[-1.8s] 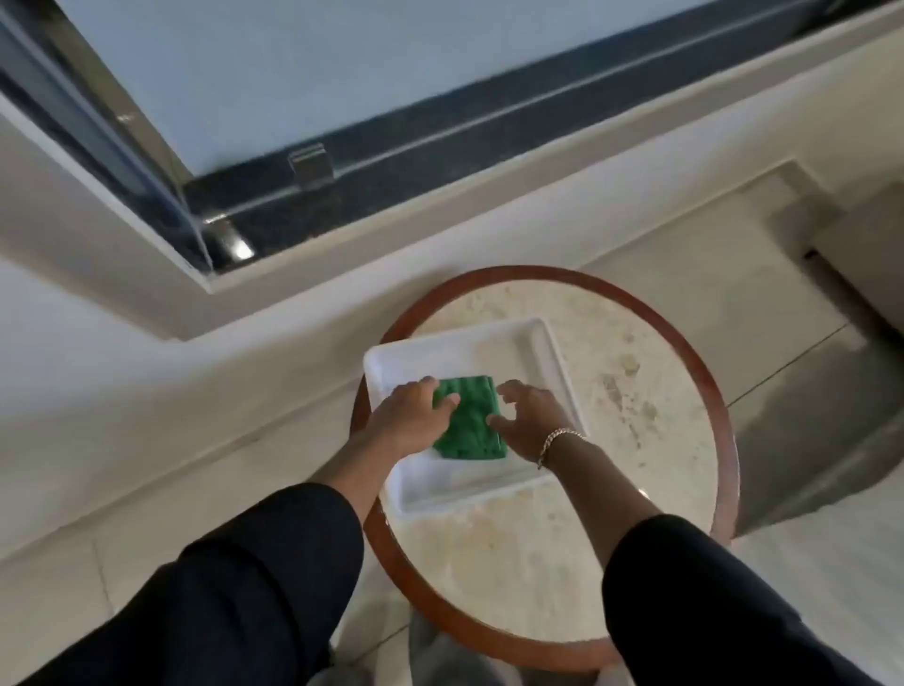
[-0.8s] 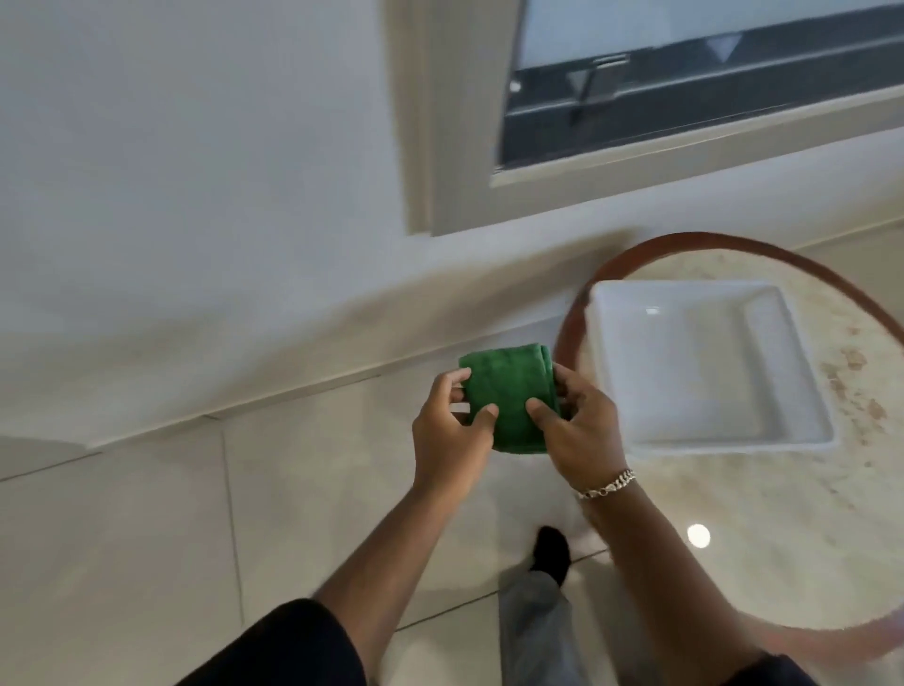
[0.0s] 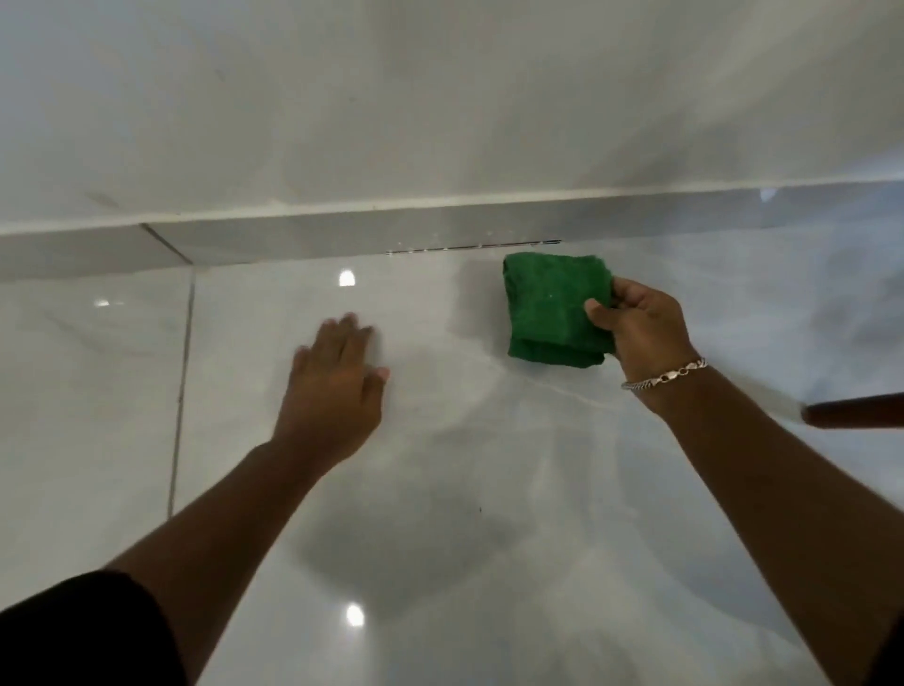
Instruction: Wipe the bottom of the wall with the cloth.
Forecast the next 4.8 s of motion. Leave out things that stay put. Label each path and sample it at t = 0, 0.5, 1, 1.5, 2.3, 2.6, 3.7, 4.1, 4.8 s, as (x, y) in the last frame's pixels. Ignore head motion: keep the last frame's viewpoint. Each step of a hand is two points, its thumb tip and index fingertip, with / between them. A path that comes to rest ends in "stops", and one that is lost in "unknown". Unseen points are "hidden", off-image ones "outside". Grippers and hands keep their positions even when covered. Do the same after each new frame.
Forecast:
green cloth: (558, 308) (548, 290) (598, 278) (619, 270) (555, 279) (506, 273) (495, 284) (553, 274) (520, 275)
left hand: (378, 368)/(365, 325) (388, 333)/(354, 277) (389, 337)/(356, 281) (390, 335)/(357, 278) (387, 341)/(356, 279) (386, 338)/(354, 276) (368, 335)/(332, 276) (365, 342)/(332, 279) (341, 350)/(303, 288)
right hand: (586, 313)/(584, 285) (498, 307)/(507, 281) (545, 273)/(559, 249) (583, 265)/(580, 247) (509, 277)/(531, 245) (485, 278)/(484, 251) (449, 290)/(470, 248) (519, 270)/(532, 246) (485, 285)/(497, 248)

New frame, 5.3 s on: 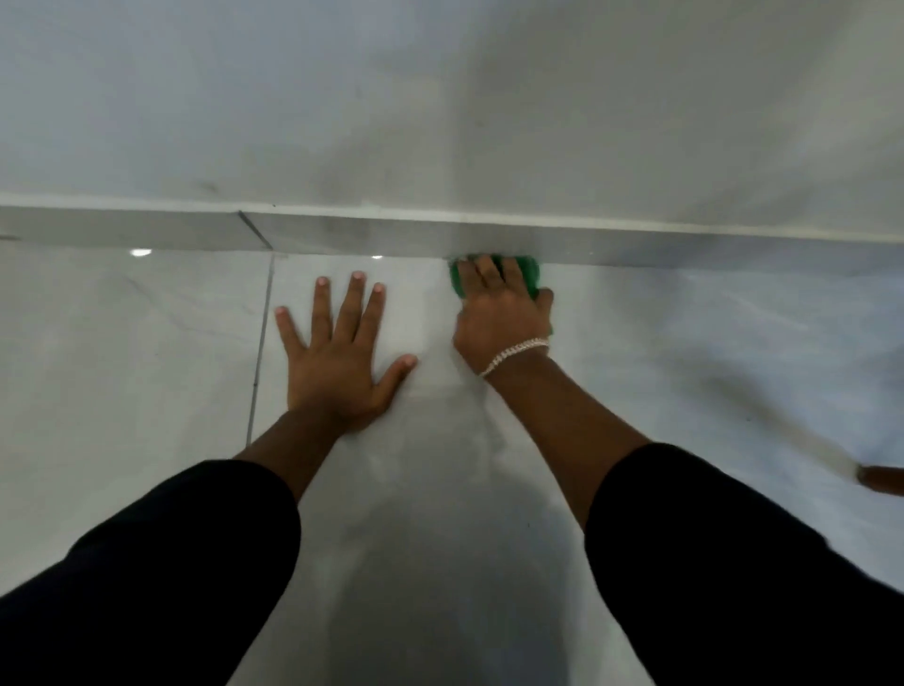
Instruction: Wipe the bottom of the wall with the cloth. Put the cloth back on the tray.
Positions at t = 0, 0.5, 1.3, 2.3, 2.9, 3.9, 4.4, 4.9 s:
green cloth: (499, 290) (494, 305) (493, 297) (596, 286) (517, 283) (394, 308) (555, 596) hidden
left hand: (411, 356)/(375, 287) (413, 355)/(377, 285) (411, 354)/(373, 285) (414, 355)/(378, 286) (413, 356)/(378, 289) (338, 347)/(326, 298) (496, 424)/(507, 389) unknown
right hand: (470, 314)/(471, 266) (443, 306)/(474, 261) (462, 312)/(460, 262) (595, 291)/(603, 268) (514, 299)/(517, 280) (383, 295)/(383, 282) (750, 550)/(708, 372) unknown

